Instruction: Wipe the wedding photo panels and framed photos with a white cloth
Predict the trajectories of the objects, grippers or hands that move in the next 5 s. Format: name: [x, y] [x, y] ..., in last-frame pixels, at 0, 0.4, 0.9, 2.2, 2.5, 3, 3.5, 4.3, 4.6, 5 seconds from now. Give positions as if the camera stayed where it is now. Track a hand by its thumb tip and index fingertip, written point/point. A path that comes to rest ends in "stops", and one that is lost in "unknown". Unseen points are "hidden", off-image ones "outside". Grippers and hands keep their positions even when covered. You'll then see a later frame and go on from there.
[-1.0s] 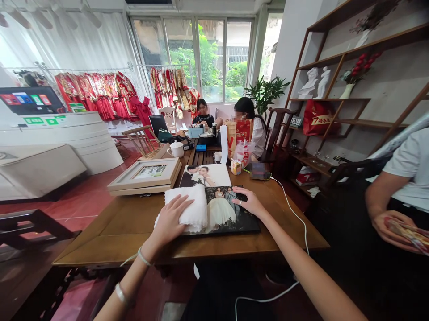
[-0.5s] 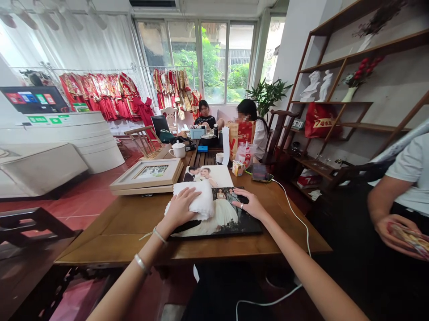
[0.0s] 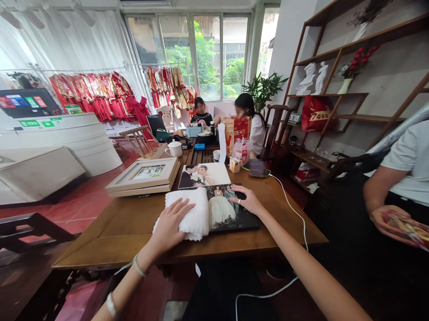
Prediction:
white cloth: [186, 212] [190, 205] [191, 198] [195, 215] [203, 201] [216, 212] [221, 196] [223, 196] [221, 210] [216, 203]
left hand: [181, 228]/[194, 205] [192, 216]/[196, 197] [195, 213]/[197, 191] [202, 231]/[204, 208] [212, 214]/[212, 192] [223, 231]/[226, 203] [230, 209]/[228, 189] [230, 208]/[230, 189] [227, 225]/[230, 202] [221, 215]/[224, 195]
right hand: [230, 199]/[229, 189] [230, 199]/[229, 189] [230, 198]/[229, 189] [230, 198]/[230, 189] [230, 198]/[229, 189] [234, 198]/[229, 189] [239, 192]/[230, 189] [239, 192]/[232, 185] stops

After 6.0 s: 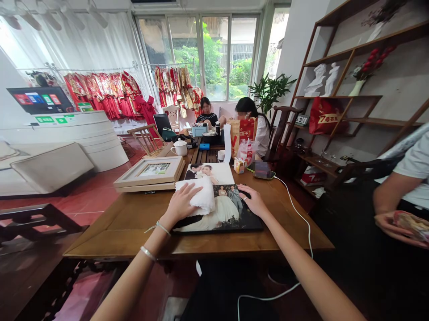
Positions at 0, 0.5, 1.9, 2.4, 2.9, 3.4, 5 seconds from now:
white cloth: [195, 196] [192, 209] [206, 194] [217, 211] [227, 203] [197, 210] [139, 211]
left hand: [197, 204]/[202, 189] [191, 219]/[199, 200] [211, 206]/[213, 188] [217, 226]/[223, 201] [235, 220]/[234, 195] [195, 224]/[203, 202] [203, 177]/[192, 174]
right hand: [239, 193]/[235, 187] [240, 194]/[235, 188] [240, 194]/[235, 187] [240, 194]/[235, 188] [240, 196]/[235, 188] [240, 194]/[234, 187] [240, 195]/[250, 181]

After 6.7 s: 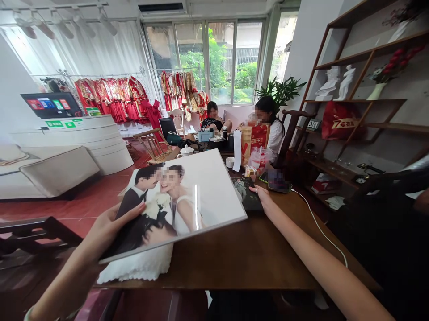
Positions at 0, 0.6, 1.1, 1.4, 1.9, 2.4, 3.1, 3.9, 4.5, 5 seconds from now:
dark wedding photo panel: [245, 193] [236, 195] [222, 192] [222, 191] [221, 187] [221, 195] stops
white wedding portrait panel: [176, 203] [163, 228] [174, 233] [180, 236] [190, 240] [221, 245] [232, 246] [235, 240] [236, 239] [236, 234]
small yellow and white carton: [251, 174] [251, 174] [251, 174] [251, 174] [251, 174] [252, 174] [259, 177] stops
left hand: [150, 205]/[146, 209] [133, 233]/[130, 233] unknown
right hand: [248, 188]/[247, 185] [247, 190]/[248, 189] [244, 187]/[246, 186] [244, 185]/[246, 185] [245, 180]/[252, 180] [252, 172]/[256, 172] [266, 203]/[261, 206] [260, 224]/[258, 219] [261, 221]/[262, 208] [258, 215]/[257, 205]

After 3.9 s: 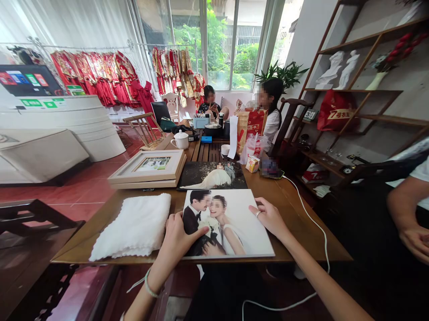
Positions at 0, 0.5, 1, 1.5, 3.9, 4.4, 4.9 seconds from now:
white wedding portrait panel: [226, 222] [227, 222] [228, 219] [227, 214] [215, 170] stops
framed garden wedding photo: [151, 164] [151, 164] [151, 164] [151, 164] [151, 166] [146, 159] [180, 168]
right hand: [250, 207]/[249, 203] [252, 204]/[253, 193] [249, 199]/[248, 190] [251, 193]/[258, 183] [198, 173]/[199, 177] [164, 171]/[171, 166] [213, 177]/[215, 165]

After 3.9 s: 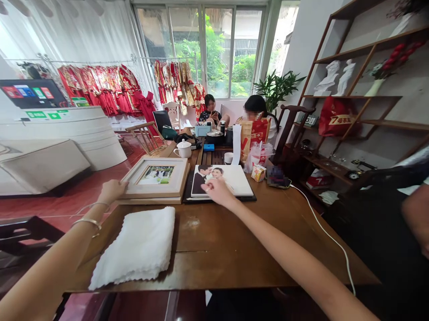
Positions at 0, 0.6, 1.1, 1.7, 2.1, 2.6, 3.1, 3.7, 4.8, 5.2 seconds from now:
white cloth: [137, 246] [137, 246] [137, 246] [137, 246] [137, 246] [137, 246] [137, 246] [137, 246] [144, 232] [147, 235]
framed garden wedding photo: [155, 176] [151, 170] [187, 181] [239, 250] [235, 242] [235, 239] [233, 231] stops
left hand: [132, 181]/[127, 184] [122, 178]/[116, 188] unknown
right hand: [204, 185]/[205, 188] [170, 183]/[177, 177] [223, 191]/[224, 177] [290, 281]/[284, 256] [279, 262]/[273, 247] [268, 234]/[267, 223] [265, 226]/[263, 215] [263, 224]/[262, 209] stops

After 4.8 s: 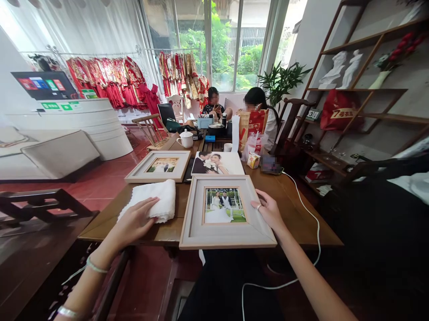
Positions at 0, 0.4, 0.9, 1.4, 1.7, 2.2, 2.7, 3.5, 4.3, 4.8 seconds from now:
white cloth: [150, 201] [153, 202] [193, 205] [187, 194] [198, 197] [198, 192] [203, 192] [211, 197] [219, 198] [202, 215]
framed garden wedding photo: [225, 206] [225, 205] [228, 205] [229, 203] [228, 203] [229, 202] [229, 203] [236, 204] stops
left hand: [154, 217]/[159, 201] [158, 210]/[161, 195] [196, 216]/[202, 195] [186, 202]/[189, 190] [194, 205]/[193, 190] [195, 204]/[201, 186] [203, 203]/[216, 184] [216, 210]/[224, 188] [220, 207]/[233, 188] [200, 224]/[216, 203]
right hand: [252, 201]/[253, 189] [252, 201]/[253, 189] [251, 201]/[253, 188] [253, 199]/[252, 186] [252, 198]/[252, 185] [253, 200]/[251, 186] [254, 200]/[251, 187] [253, 200]/[246, 189] [252, 202]/[240, 192] [253, 202]/[242, 194]

